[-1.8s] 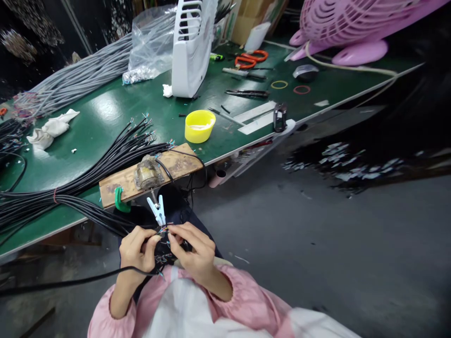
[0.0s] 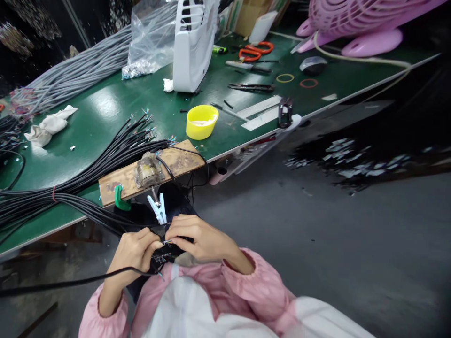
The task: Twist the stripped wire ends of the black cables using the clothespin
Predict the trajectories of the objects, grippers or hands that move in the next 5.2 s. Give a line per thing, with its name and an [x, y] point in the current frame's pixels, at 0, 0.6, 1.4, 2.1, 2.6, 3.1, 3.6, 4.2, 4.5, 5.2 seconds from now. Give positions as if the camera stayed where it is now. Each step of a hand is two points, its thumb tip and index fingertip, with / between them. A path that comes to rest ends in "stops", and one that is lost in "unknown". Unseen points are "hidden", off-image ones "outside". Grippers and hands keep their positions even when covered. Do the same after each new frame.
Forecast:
left hand: [159, 238]/[158, 247] [154, 243]/[155, 246] [157, 243]/[162, 243] [155, 248]/[168, 257] [153, 250]/[164, 259] [158, 238]/[161, 238] [157, 237]/[159, 244] [159, 225]/[160, 236] [159, 225]/[160, 235] [162, 235]/[164, 239]
right hand: [167, 235]/[165, 246] [164, 237]/[161, 242] [169, 237]/[161, 243] [172, 237]/[159, 238] [180, 226]/[170, 235] [173, 233]/[164, 244] [166, 193]/[144, 214] [157, 188]/[149, 211] [159, 189]/[154, 212] [175, 208]/[165, 218]

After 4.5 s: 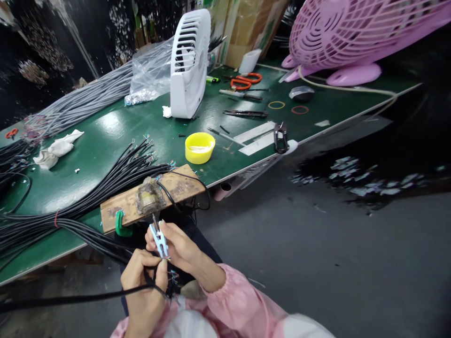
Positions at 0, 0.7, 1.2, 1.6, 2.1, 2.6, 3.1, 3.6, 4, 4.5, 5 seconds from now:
left hand: [161, 257]/[163, 270] [165, 270]/[167, 275] [167, 289]/[167, 290] [145, 327]/[161, 333] [144, 309]/[151, 313] [166, 311]/[164, 305] [163, 281]/[168, 279] [160, 279]/[166, 280] [167, 274]/[168, 273] [155, 268]/[162, 278] [151, 267]/[159, 280]
right hand: [161, 221]/[156, 244] [177, 239]/[168, 249] [177, 262]/[177, 266] [175, 262]/[173, 271] [173, 286]/[171, 295] [171, 313]/[174, 323] [187, 271]/[188, 293] [175, 277]/[162, 278] [173, 263]/[171, 274] [166, 264]/[161, 271] [165, 267]/[158, 268]

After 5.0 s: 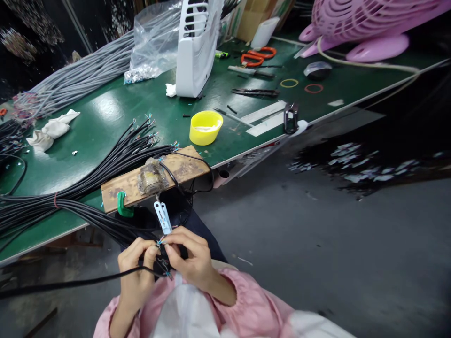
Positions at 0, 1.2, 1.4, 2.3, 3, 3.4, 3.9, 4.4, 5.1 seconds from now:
left hand: [153, 243]/[160, 255] [157, 259]/[177, 258] [157, 263]/[176, 265] [164, 259]/[166, 260] [162, 241]/[163, 251] [165, 236]/[169, 244] [167, 243]/[170, 250] [165, 284]/[165, 269] [164, 271]/[166, 271]
right hand: [167, 243]/[160, 245] [171, 252]/[164, 258] [171, 261]/[163, 261] [176, 251]/[167, 263] [159, 202]/[150, 221] [163, 200]/[153, 223] [176, 207]/[165, 222] [174, 239]/[177, 241] [180, 252]/[181, 249]

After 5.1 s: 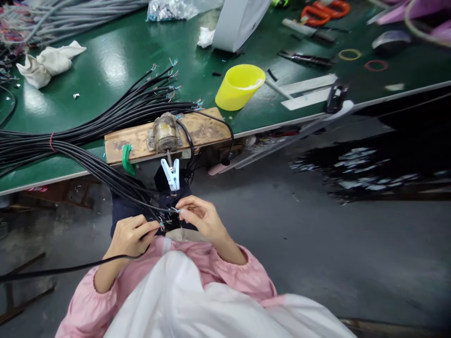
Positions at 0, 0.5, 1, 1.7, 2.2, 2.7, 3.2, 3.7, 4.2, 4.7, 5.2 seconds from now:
bundle of black cables: [53, 142] [53, 142] [46, 131] [53, 137] [54, 136] [52, 137] [52, 133] [47, 127] [48, 129] [50, 131] [51, 132]
left hand: [157, 226]/[158, 227] [147, 228]/[151, 234] [183, 235]/[173, 223] [165, 219]/[164, 219] [166, 218]/[165, 219] [169, 217]/[166, 217] [177, 218]/[178, 223] [172, 210]/[172, 211] [169, 208]/[172, 211] [173, 207]/[171, 210] [175, 208]/[171, 211]
right hand: [178, 210]/[177, 209] [167, 218]/[167, 229] [182, 215]/[179, 224] [162, 226]/[159, 227] [166, 221]/[164, 228] [163, 221]/[161, 230] [184, 212]/[182, 225] [186, 198]/[169, 200] [182, 199]/[172, 207] [177, 201]/[171, 207] [178, 204]/[172, 210]

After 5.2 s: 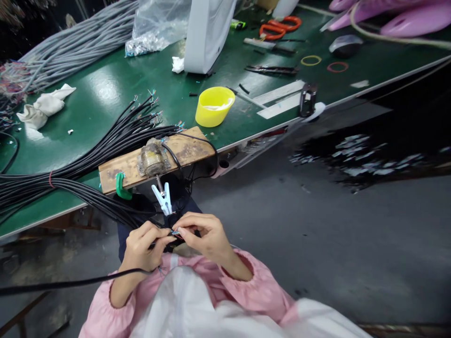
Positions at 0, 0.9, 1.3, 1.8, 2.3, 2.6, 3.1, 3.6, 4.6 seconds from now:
bundle of black cables: [51, 179] [48, 181] [48, 180] [56, 175] [55, 170] [53, 171] [53, 170] [56, 172] [53, 182]
left hand: [173, 233]/[171, 235] [167, 232]/[166, 229] [165, 235]/[181, 229] [164, 244]/[174, 252] [167, 235]/[177, 241] [165, 224]/[174, 227] [164, 222]/[176, 225] [163, 245]/[173, 251] [131, 296]/[132, 298]
right hand: [177, 227]/[171, 234] [175, 227]/[169, 234] [168, 227]/[165, 233] [178, 235]/[165, 241] [174, 187]/[152, 207] [166, 177]/[152, 201] [168, 177]/[150, 197] [178, 206]/[171, 216] [163, 239]/[156, 236]

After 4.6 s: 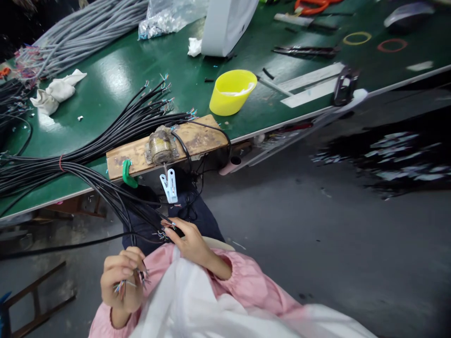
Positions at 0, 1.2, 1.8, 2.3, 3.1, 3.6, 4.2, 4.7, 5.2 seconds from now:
bundle of black cables: [62, 163] [63, 166] [62, 163] [57, 158] [58, 155] [58, 155] [59, 154] stops
left hand: [131, 274]/[132, 276] [129, 285]/[132, 279] [154, 238]/[164, 230] [165, 216]/[169, 214] [164, 213]/[164, 213] [167, 209]/[166, 213] [168, 230]/[174, 229] [162, 229]/[167, 230] [171, 215]/[166, 223]
right hand: [165, 227]/[159, 224] [155, 259]/[159, 256] [163, 270]/[172, 267] [187, 215]/[182, 221] [181, 207]/[174, 213] [177, 208]/[168, 210] [171, 216]/[164, 224] [175, 223]/[164, 224] [175, 205]/[174, 217]

